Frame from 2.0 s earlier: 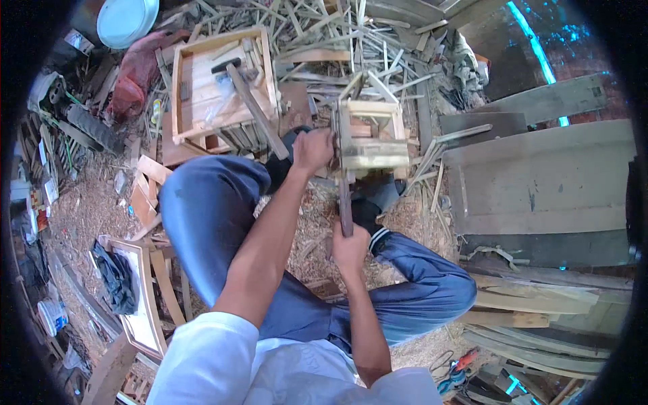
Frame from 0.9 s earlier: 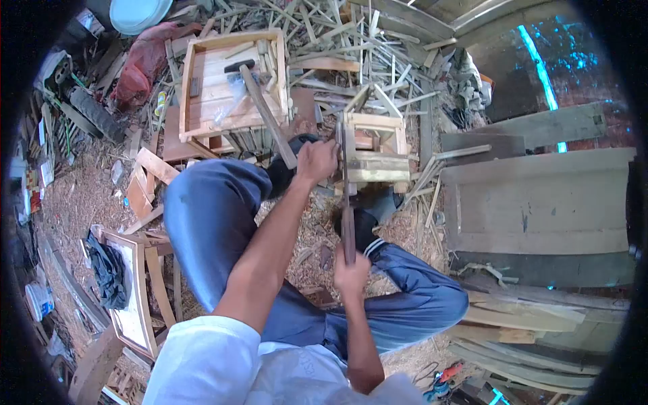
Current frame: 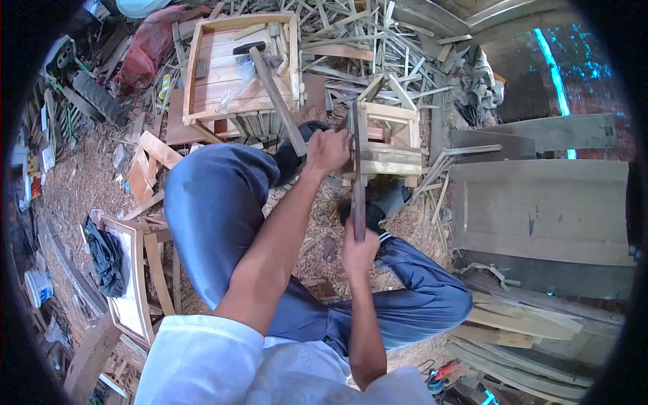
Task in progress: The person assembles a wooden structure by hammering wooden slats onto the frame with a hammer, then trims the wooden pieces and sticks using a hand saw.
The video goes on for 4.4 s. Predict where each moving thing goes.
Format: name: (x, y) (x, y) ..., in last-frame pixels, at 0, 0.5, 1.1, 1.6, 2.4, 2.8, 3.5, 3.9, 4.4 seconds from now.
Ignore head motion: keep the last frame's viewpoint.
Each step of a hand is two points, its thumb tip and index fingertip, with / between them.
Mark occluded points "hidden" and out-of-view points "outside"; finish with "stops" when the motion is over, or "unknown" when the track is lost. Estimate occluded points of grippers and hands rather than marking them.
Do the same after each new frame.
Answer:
hand saw: (358, 182) (355, 201) (355, 190) (356, 216) (356, 202) (354, 193) (356, 196) stops
right hand: (350, 219)/(350, 239) (346, 245)/(346, 252) (347, 234)/(346, 251) (344, 253)/(346, 268) (348, 248)/(348, 262) (346, 241)/(347, 257) stops

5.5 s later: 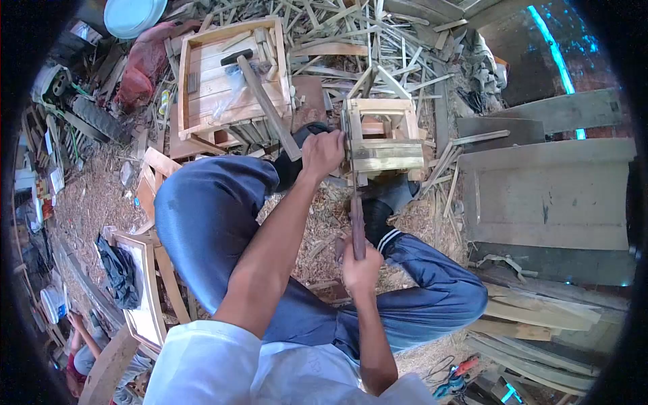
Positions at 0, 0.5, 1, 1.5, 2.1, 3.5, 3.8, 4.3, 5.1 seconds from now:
hand saw: (355, 194) (356, 197) (355, 205) (356, 198) (346, 207) (348, 197) (349, 198) (346, 185) (345, 190)
left hand: (343, 133)/(337, 140) (345, 131)/(339, 136) (344, 128)/(338, 135) (345, 125)/(337, 134) (330, 121)/(318, 136) stops
right hand: (350, 243)/(352, 256) (350, 241)/(352, 257) (348, 247)/(347, 257) (349, 240)/(349, 258) (341, 253)/(342, 265) (341, 238)/(342, 247) (343, 239)/(343, 254) (340, 228)/(339, 234) (336, 233)/(336, 238)

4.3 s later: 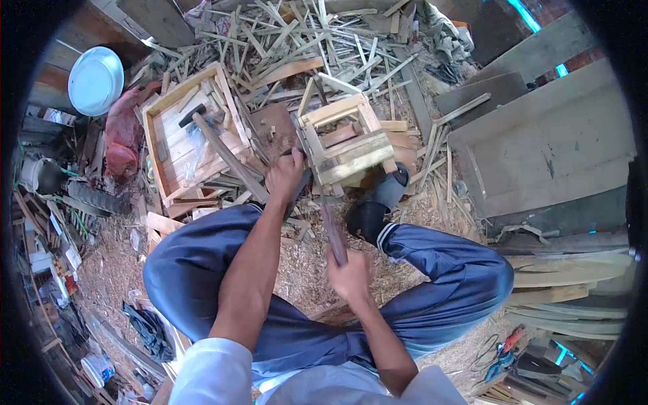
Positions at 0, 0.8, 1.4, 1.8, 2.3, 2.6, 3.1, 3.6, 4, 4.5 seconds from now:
hand saw: (326, 208) (326, 213) (330, 225) (326, 216) (330, 232) (320, 204) (327, 220) (331, 229) (329, 220) (328, 218)
right hand: (331, 251)/(333, 256) (327, 258)/(330, 262) (331, 270)/(333, 275) (334, 265)/(338, 270) (333, 280)/(339, 293) (329, 253)/(336, 263) (332, 258)/(337, 264) (338, 270)/(343, 278) (328, 265)/(329, 269) (331, 258)/(337, 270)

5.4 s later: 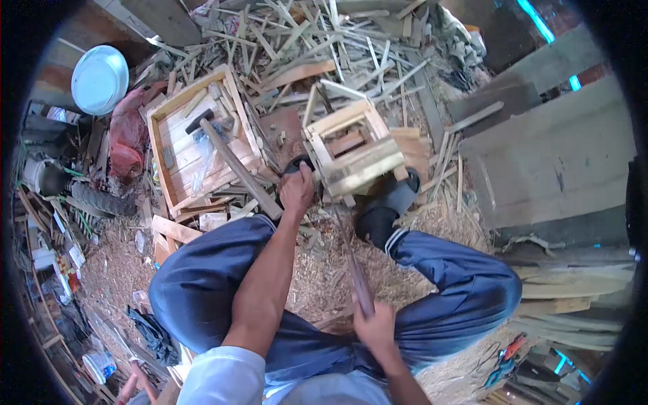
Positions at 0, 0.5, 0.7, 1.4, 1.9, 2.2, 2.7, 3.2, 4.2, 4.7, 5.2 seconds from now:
hand saw: (350, 253) (355, 258) (358, 259) (362, 218) (367, 234) (368, 243) (368, 250) (363, 238) (407, 231) (487, 278) (438, 221)
left hand: (305, 162)/(304, 176) (310, 162)/(312, 177) (310, 162)/(313, 180) (313, 161)/(318, 179) (308, 158)/(315, 175) (310, 158)/(318, 178) (312, 158)/(318, 176) (312, 159)/(318, 177) (325, 178)/(326, 179) (320, 144)/(325, 136) (321, 166)/(320, 164)
right hand: (354, 294)/(358, 301) (355, 285)/(360, 298) (353, 282)/(359, 292) (376, 269)/(387, 288) (374, 280)/(384, 299) (372, 288)/(384, 304) (371, 287)/(375, 297) (367, 277)/(374, 290) (410, 286)/(413, 303) (490, 295)/(487, 290) (452, 230)/(439, 235)

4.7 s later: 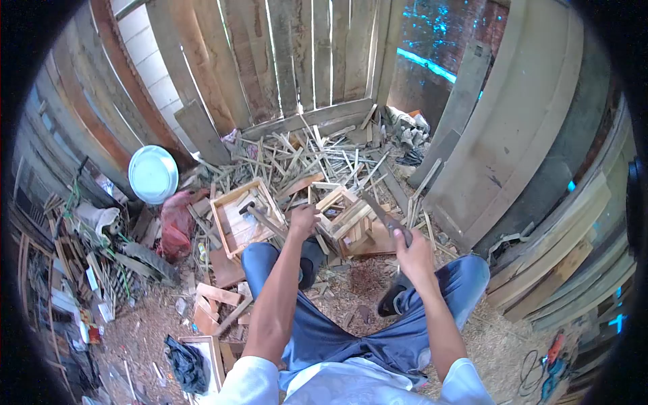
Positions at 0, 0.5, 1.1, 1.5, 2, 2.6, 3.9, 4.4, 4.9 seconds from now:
hand saw: (386, 220) (401, 247) (388, 260) stops
left hand: (313, 207)/(316, 205) (320, 230)/(319, 231) (348, 261)/(333, 239) (334, 235)/(323, 223) (348, 214)/(336, 216) (359, 202)/(362, 205) (400, 264)/(402, 262) (398, 244)/(402, 238) (403, 247)/(405, 243)
right hand: (397, 230)/(406, 238) (416, 250)/(408, 257) (387, 280)/(387, 282) (380, 251)/(379, 253) (371, 244)/(374, 244) (380, 232)/(383, 230) (418, 268)/(416, 267) (431, 242)/(429, 237) (427, 242)/(427, 234)

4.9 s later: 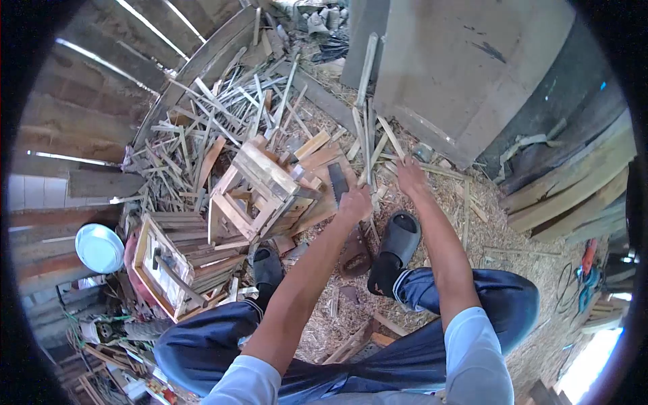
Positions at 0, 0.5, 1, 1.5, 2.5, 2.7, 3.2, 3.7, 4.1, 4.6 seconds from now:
long pale wooden slat: hidden hidden (392, 185) (402, 128) (397, 153) (374, 163) (192, 162) (175, 91) (117, 131) (123, 234)
left hand: (366, 196)/(368, 184) (362, 196)/(362, 192) (363, 207)/(363, 206) (337, 190)/(342, 189) (363, 196)/(365, 194) (344, 193)/(346, 184) (249, 275)/(260, 260) (90, 198)/(98, 167) (62, 204)/(63, 179) (56, 213)/(54, 198)
right hand: (402, 169)/(398, 155) (394, 167)/(395, 154) (409, 192)/(410, 189) (405, 150)/(407, 137) (406, 163)/(409, 154) (372, 157)/(368, 151) (189, 160)/(183, 125) outside (264, 18)/(264, 25) (191, 275)/(188, 233)

